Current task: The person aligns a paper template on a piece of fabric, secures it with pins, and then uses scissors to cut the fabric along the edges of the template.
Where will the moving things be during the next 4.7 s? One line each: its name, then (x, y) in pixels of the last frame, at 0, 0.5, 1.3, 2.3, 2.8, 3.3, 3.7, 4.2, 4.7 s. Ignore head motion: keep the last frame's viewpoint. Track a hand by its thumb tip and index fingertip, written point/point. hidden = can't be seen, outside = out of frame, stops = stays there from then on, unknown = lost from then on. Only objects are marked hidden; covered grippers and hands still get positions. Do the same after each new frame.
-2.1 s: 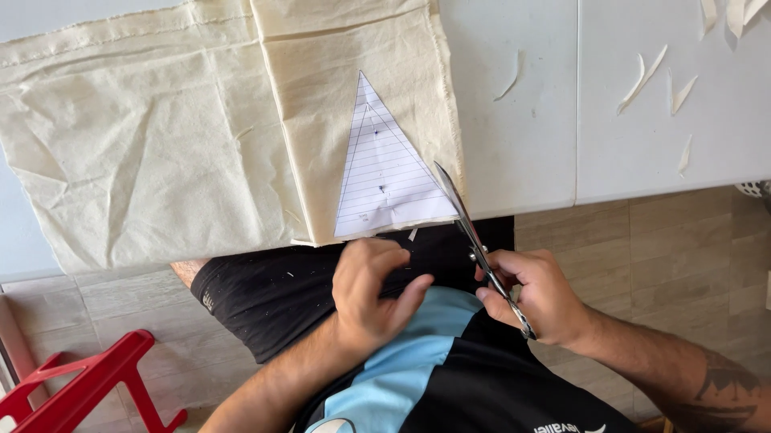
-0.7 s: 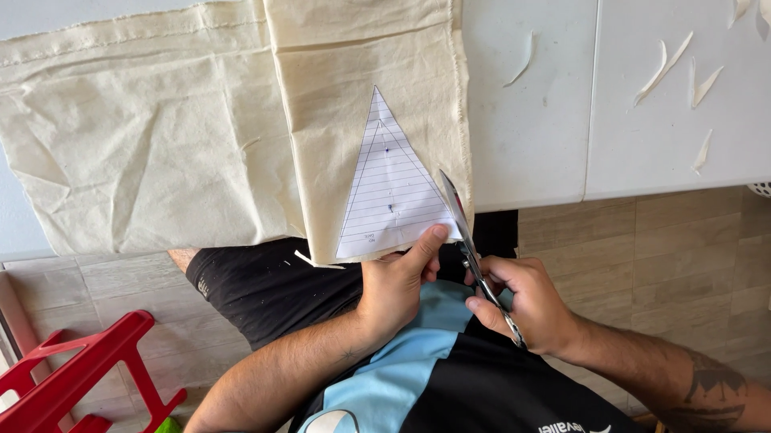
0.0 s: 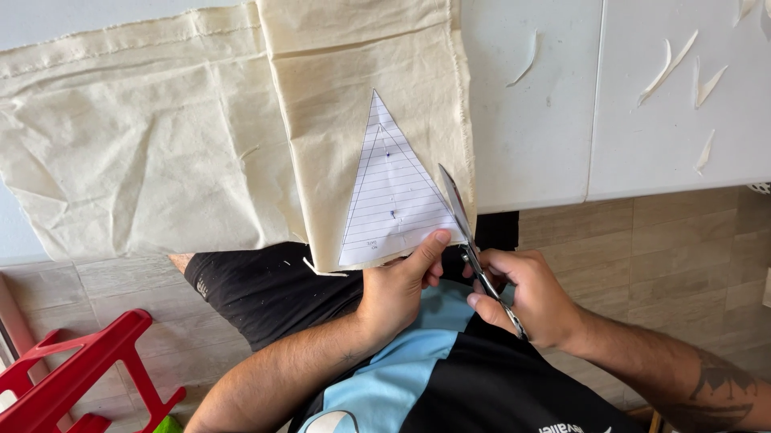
metal scissors: (473, 256) (471, 256) (475, 255) (478, 257) (475, 247) (476, 247) (479, 247) (478, 242) (479, 235)
cream folded fabric: (259, 135) (257, 136) (265, 141) (265, 143) (259, 142) (260, 143) (267, 148) (276, 150) (283, 148)
triangular lined paper template: (392, 200) (388, 203) (394, 208) (398, 186) (397, 189) (397, 191) (405, 199) (415, 207) (423, 208)
left hand: (447, 229)/(437, 262) (443, 232)/(434, 264) (447, 236)/(439, 271) (430, 236)/(441, 214) (419, 257)/(440, 222) (423, 262)/(443, 226) (428, 271)/(449, 236) (437, 279)/(458, 243) (441, 282)/(463, 248)
right hand: (466, 293)/(466, 282) (477, 293)/(473, 286) (472, 289)/(476, 283) (474, 294)/(476, 286) (463, 282)/(478, 283) (475, 282)/(479, 278) (478, 283)/(497, 286) (469, 275)/(490, 278) (476, 277)/(493, 277)

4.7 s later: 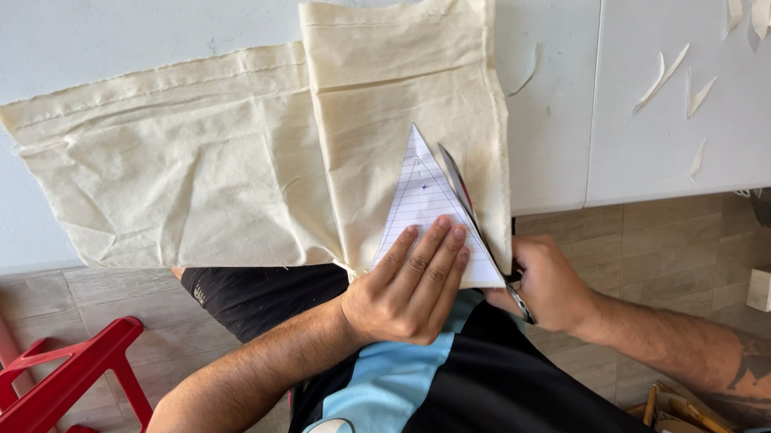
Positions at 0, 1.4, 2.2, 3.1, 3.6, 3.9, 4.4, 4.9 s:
metal scissors: (481, 237) (477, 245) (493, 155) (452, 210) (439, 241) (467, 235) (518, 251) (604, 296)
cream folded fabric: (292, 154) (296, 178) (305, 142) (307, 161) (308, 174) (289, 133) (286, 126) (279, 132)
triangular lined paper template: (428, 210) (422, 221) (436, 178) (410, 194) (392, 206) (428, 196) (431, 194) (419, 195)
left hand: (448, 282)/(468, 249) (447, 285)/(466, 259) (324, 61)/(278, 45) unknown
right hand: (479, 278)/(495, 277) (473, 277)/(503, 274) (517, 202)/(541, 183) (441, 251)/(460, 263) (429, 277)/(426, 281) (465, 277)/(462, 279) (520, 306)/(546, 322) (616, 386)/(595, 366)

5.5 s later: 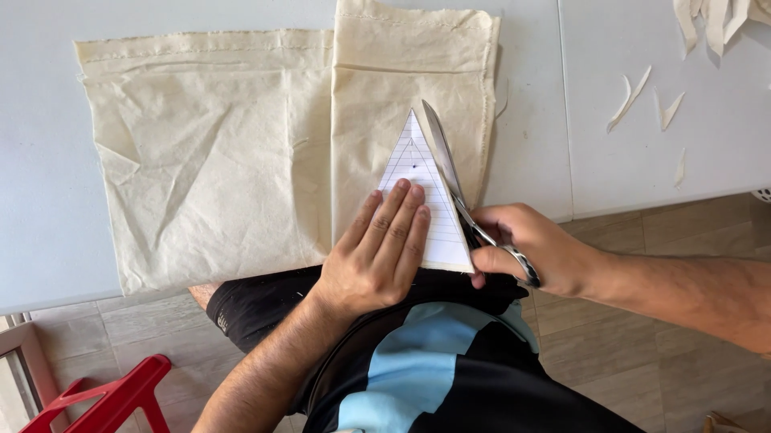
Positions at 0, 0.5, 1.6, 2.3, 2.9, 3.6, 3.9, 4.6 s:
metal scissors: (461, 207) (459, 203) (457, 195) (458, 194) (444, 185) (439, 173) (439, 167) (443, 168)
cream folded fabric: (295, 152) (290, 149) (286, 142) (288, 143) (280, 148) (279, 149) (280, 148) (290, 149)
left hand: (416, 238)/(428, 207) (418, 249)/(433, 217) (418, 243)/(435, 210) (419, 246)/(436, 214) (407, 250)/(428, 218) (406, 258)/(428, 228) (406, 259)/(431, 229) (410, 265)/(432, 238)
right hand: (464, 270)/(470, 274) (450, 249)/(453, 253) (451, 242)/(449, 248) (448, 238)/(455, 249) (441, 232)/(450, 246) (430, 231)/(443, 235) (428, 223)/(443, 232) (434, 223)/(445, 221)

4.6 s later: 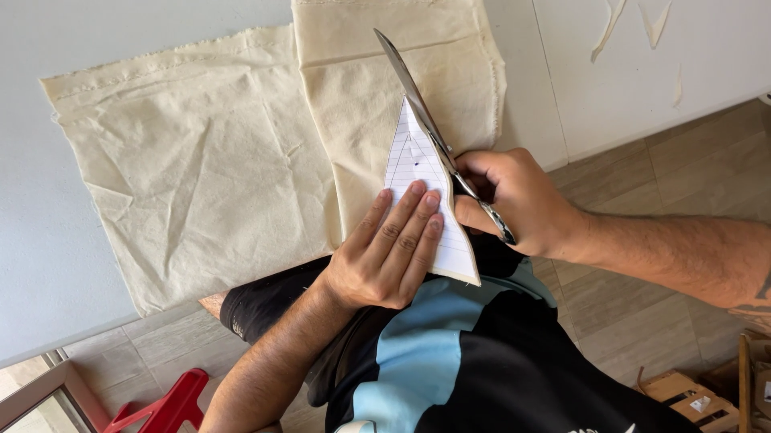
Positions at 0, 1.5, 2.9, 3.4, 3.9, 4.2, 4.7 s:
metal scissors: (441, 143) (438, 139) outside (512, 61) (525, 177) (498, 209) (508, 218)
cream folded fabric: (283, 152) (300, 150) (267, 139) (311, 108) (363, 71) stops
triangular lined paper template: (429, 188) (429, 196) (382, 170) (359, 158) (331, 143) stops
left hand: (424, 248)/(441, 216) (422, 263)/(447, 228) (265, 210)/(196, 146) unknown
right hand: (440, 200)/(451, 197) (442, 200)/(453, 193) (471, 44)/(469, 9) (510, 102)/(508, 74) (528, 227)/(508, 193) (524, 249)/(500, 231) (523, 260)/(520, 243)

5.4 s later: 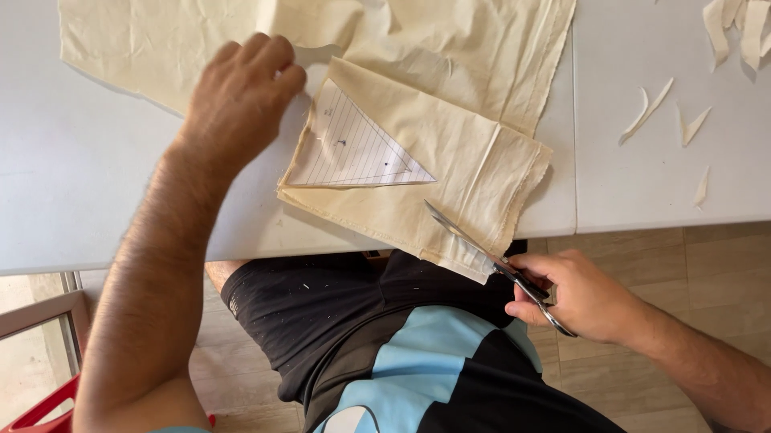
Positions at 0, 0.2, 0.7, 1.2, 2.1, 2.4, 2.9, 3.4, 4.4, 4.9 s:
metal scissors: (502, 266) (506, 269) (504, 269) (512, 243) (521, 254) (522, 258) (523, 273) (530, 285) (485, 260) (456, 247)
cream folded fabric: (379, 84) (379, 84) (379, 84) (376, 99) (404, 108) (415, 101) (424, 105) (434, 109) (414, 121) (392, 124)
triangular lined paper template: (351, 149) (351, 149) (351, 149) (358, 157) (375, 166) (389, 153) (383, 154) (394, 148) (356, 179) (345, 184)
left hand: (275, 92)/(297, 82) (355, 45)/(366, 54) (412, 118)/(394, 61) (317, 154)/(299, 143) (355, 138)/(334, 120) (299, 149)/(333, 108) (433, 193)/(426, 180) (478, 185)/(453, 224) (439, 212)/(413, 188) (421, 215)/(406, 196)
right hand: (508, 310)/(521, 299) (508, 312)/(516, 297) (506, 316)/(514, 303) (526, 283)/(529, 236) (535, 294)/(540, 247) (533, 303)/(538, 262) (530, 317)/(544, 304) (542, 332)/(527, 315) (488, 303)/(474, 282) (454, 289)/(456, 279)

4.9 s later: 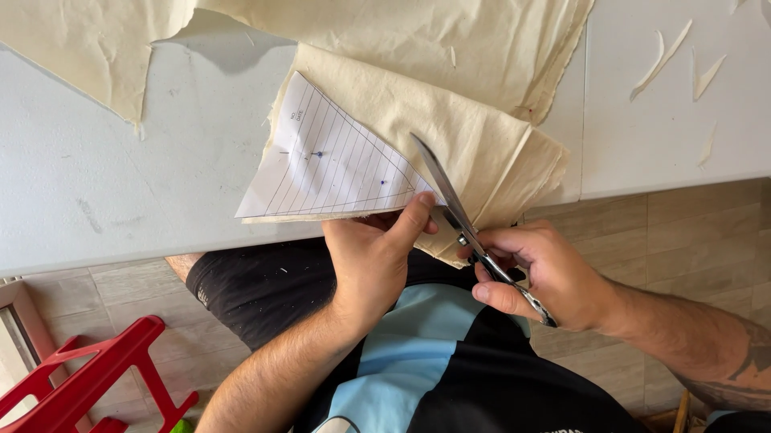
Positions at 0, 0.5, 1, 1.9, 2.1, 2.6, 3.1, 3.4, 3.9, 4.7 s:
metal scissors: (472, 239) (468, 231) (466, 234) (463, 234) (464, 235) (462, 239) (458, 249) (455, 248) (449, 247) (446, 245)
cream folded fabric: (392, 87) (393, 89) (393, 93) (394, 92) (392, 93) (387, 93) (388, 97) (385, 97) (375, 97) (373, 104)
triangular lined paper template: (326, 162) (329, 164) (331, 166) (335, 170) (334, 168) (328, 177) (329, 180) (327, 179) stops
left hand: (426, 201)/(404, 177) (428, 202)/(409, 182) (428, 203)/(411, 190) (432, 210)/(415, 196) (430, 209)/(412, 195) (401, 207)/(365, 167) (409, 203)/(345, 150) (404, 200)/(341, 150) (399, 203)/(337, 155) (403, 207)/(340, 159)
right hand: (475, 292)/(472, 277) (467, 285)/(467, 265) (471, 282)/(473, 274) (468, 277)/(468, 267) (472, 274)/(471, 271) (472, 276)/(466, 268) (463, 283)/(458, 269) (455, 286)/(452, 270) (444, 283)/(445, 270) (446, 284)/(448, 274)

